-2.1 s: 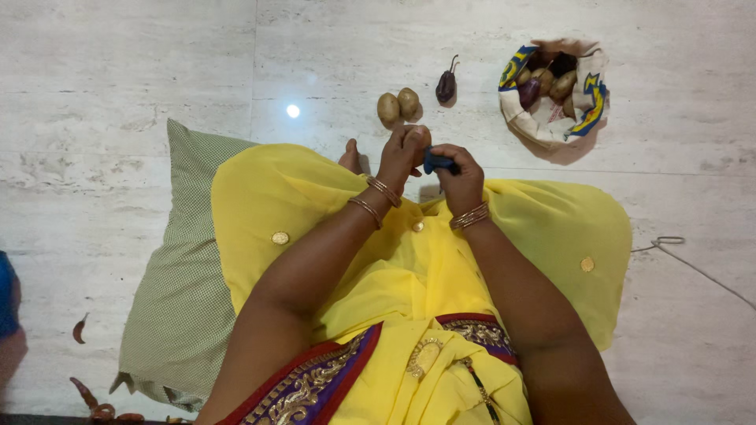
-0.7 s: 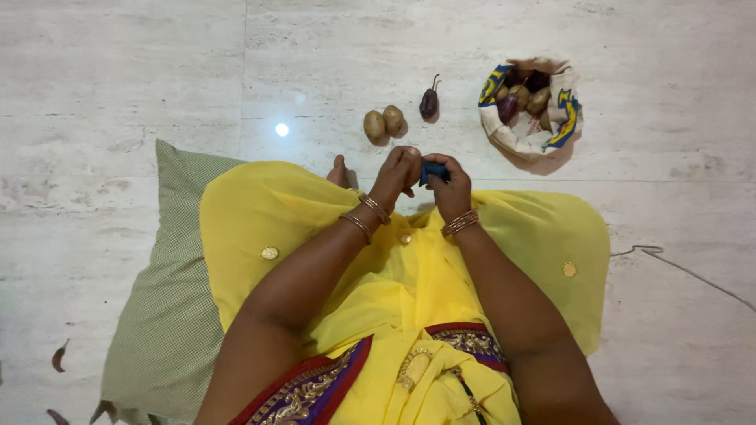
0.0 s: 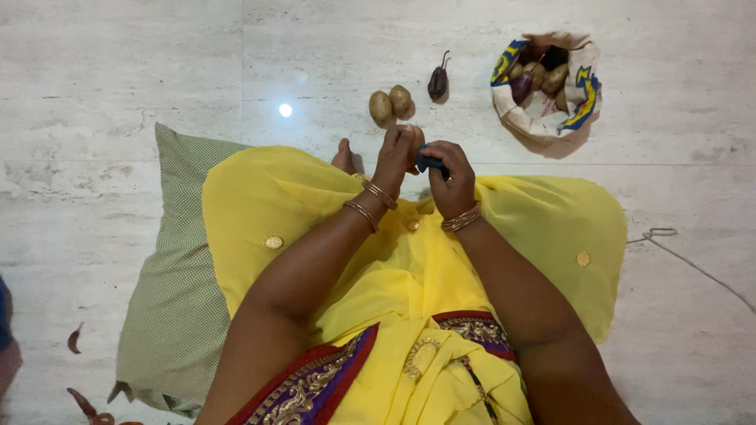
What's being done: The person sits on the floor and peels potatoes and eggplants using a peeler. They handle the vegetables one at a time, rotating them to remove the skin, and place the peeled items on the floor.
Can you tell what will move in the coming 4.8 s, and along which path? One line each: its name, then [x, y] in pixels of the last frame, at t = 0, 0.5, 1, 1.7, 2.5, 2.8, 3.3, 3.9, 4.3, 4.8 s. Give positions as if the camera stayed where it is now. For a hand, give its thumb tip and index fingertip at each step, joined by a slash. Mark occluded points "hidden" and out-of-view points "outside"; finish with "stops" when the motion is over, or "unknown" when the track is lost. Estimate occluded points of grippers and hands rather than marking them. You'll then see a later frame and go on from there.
light brown potato: [415, 141] [413, 141] [417, 145] [420, 152] [423, 157] [417, 154] [413, 154] [417, 156] [413, 152] [417, 157]
left hand: [407, 129]/[414, 132] [414, 131]/[419, 136] [418, 135]/[423, 139] [416, 132]/[420, 145] [416, 132]/[422, 146] [409, 128]/[419, 145] [404, 124]/[413, 157] [414, 133]/[420, 163] [402, 135]/[413, 153] [411, 139]/[415, 155]

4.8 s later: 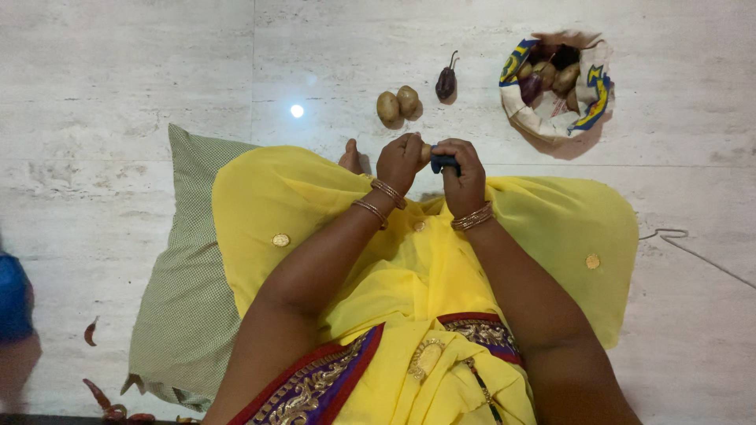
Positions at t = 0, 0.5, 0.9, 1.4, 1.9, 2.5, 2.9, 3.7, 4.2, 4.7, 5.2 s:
light brown potato: [424, 153] [419, 154] [425, 154] [422, 148] [407, 143] [414, 145] [417, 147] [425, 154] [423, 158] [423, 155] [417, 151]
small blue peeler: [444, 164] [440, 162] [446, 156] [439, 161] [466, 157] [433, 152] [438, 154] [447, 155] [443, 155] [439, 158] [435, 161]
left hand: [418, 134]/[422, 151] [408, 129]/[418, 147] [417, 131]/[424, 151] [421, 134]/[425, 145] [397, 122]/[407, 134] [411, 132]/[416, 135] [420, 138]/[418, 138] [418, 138]/[425, 140] stops
right hand: [450, 167]/[439, 154] [439, 168]/[437, 150] [444, 163]/[441, 144] [440, 166]/[434, 148] [464, 163]/[467, 141] [441, 157]/[438, 151] [444, 160]/[439, 153] [450, 160]/[447, 142] [433, 158]/[440, 139] [444, 160]/[433, 145] [442, 167]/[430, 148]

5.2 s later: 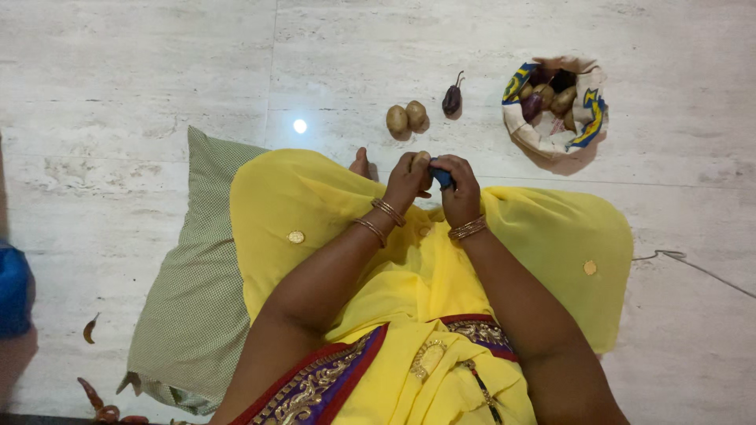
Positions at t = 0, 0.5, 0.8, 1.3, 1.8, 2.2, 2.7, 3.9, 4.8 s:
right hand: [447, 182]/[436, 163] [438, 175]/[438, 160] [429, 179]/[436, 162] [434, 178]/[435, 165] [436, 180]/[434, 166] [429, 186]/[425, 174] [428, 181]/[421, 171] [444, 178]/[448, 162] [444, 180]/[443, 164]

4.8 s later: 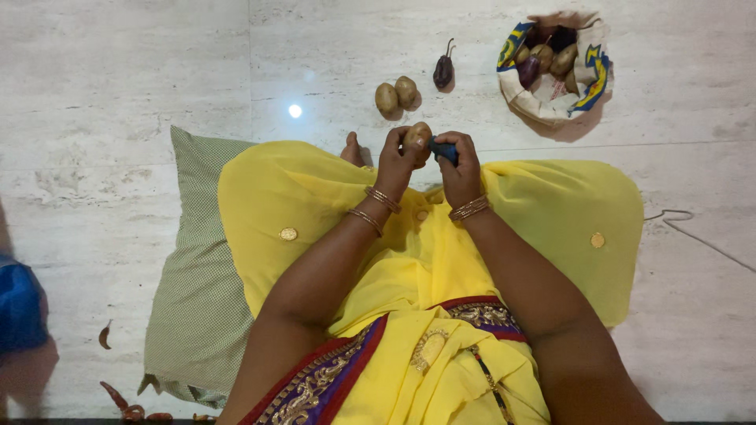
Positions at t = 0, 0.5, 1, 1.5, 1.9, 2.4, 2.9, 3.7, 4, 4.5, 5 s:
small blue peeler: [443, 150] [441, 154] [445, 155] [448, 146] [456, 141] [455, 143] [452, 146] [444, 151] [437, 158] stops
left hand: [419, 140]/[414, 131] [420, 138]/[409, 128] [420, 135]/[410, 125] [422, 135]/[419, 122] [430, 144]/[426, 129] [430, 147]/[427, 132] [434, 148]/[430, 138] [412, 135]/[419, 137] [406, 131]/[413, 129] [410, 133]/[416, 130] [400, 129]/[411, 135]
right hand: [441, 158]/[439, 141] [438, 162]/[435, 145] [440, 163]/[440, 144] [443, 154]/[445, 134] [450, 147]/[453, 128] [448, 149]/[452, 130] [446, 152]/[449, 135] [439, 158]/[440, 141] [430, 165]/[432, 146] stops

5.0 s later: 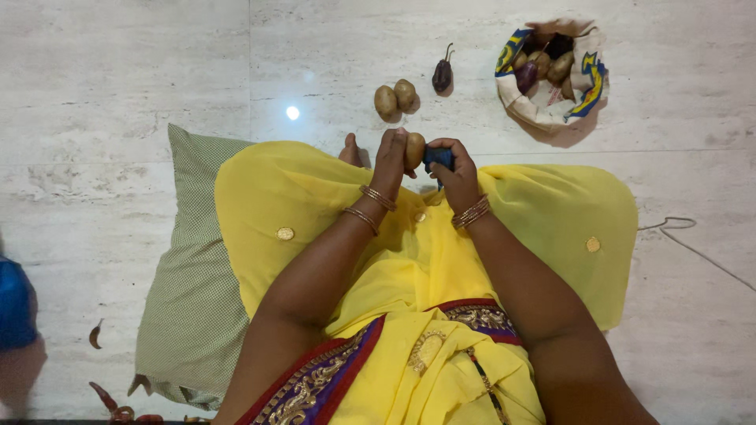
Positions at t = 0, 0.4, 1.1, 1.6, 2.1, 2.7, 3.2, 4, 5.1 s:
small blue peeler: [438, 158] [433, 160] [433, 161] [433, 159] [415, 176] [417, 174] [420, 170] [425, 169] [413, 154]
left hand: [399, 130]/[409, 136] [397, 133]/[415, 139] [414, 146]/[415, 145] [406, 138]/[419, 142] [396, 136]/[408, 140] [394, 136]/[407, 150] [402, 137]/[413, 153] [403, 137]/[410, 153] [401, 130]/[412, 145]
right hand: [431, 164]/[433, 147] [432, 168]/[428, 150] [435, 167]/[427, 149] [437, 166]/[429, 148] [417, 180]/[407, 163] [421, 179]/[410, 160] [426, 175]/[415, 158] [430, 178]/[420, 158] [417, 168]/[412, 157]

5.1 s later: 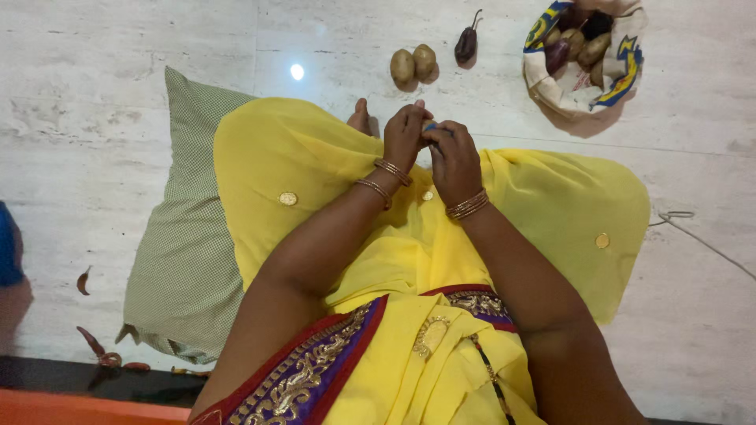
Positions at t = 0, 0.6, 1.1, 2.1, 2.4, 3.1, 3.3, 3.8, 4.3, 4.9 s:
small blue peeler: [431, 132] [437, 140] [450, 141] [446, 142] [454, 142] [444, 139] [439, 145] [440, 143] [446, 141] [449, 136]
left hand: [420, 104]/[429, 122] [420, 106]/[429, 121] [419, 108]/[430, 122] [417, 102]/[421, 122] [429, 109]/[432, 127] [421, 99]/[422, 126] [409, 102]/[413, 107] [415, 109]/[411, 105] [416, 113]/[411, 105] [420, 120]/[413, 102]
right hand: [434, 147]/[430, 135] [435, 146]/[432, 134] [441, 134]/[442, 125] [442, 140]/[439, 132] [450, 132]/[448, 124] [439, 142]/[442, 127] [434, 147]/[435, 132] [437, 148]/[436, 132] [443, 144]/[440, 130] [446, 142]/[445, 126]

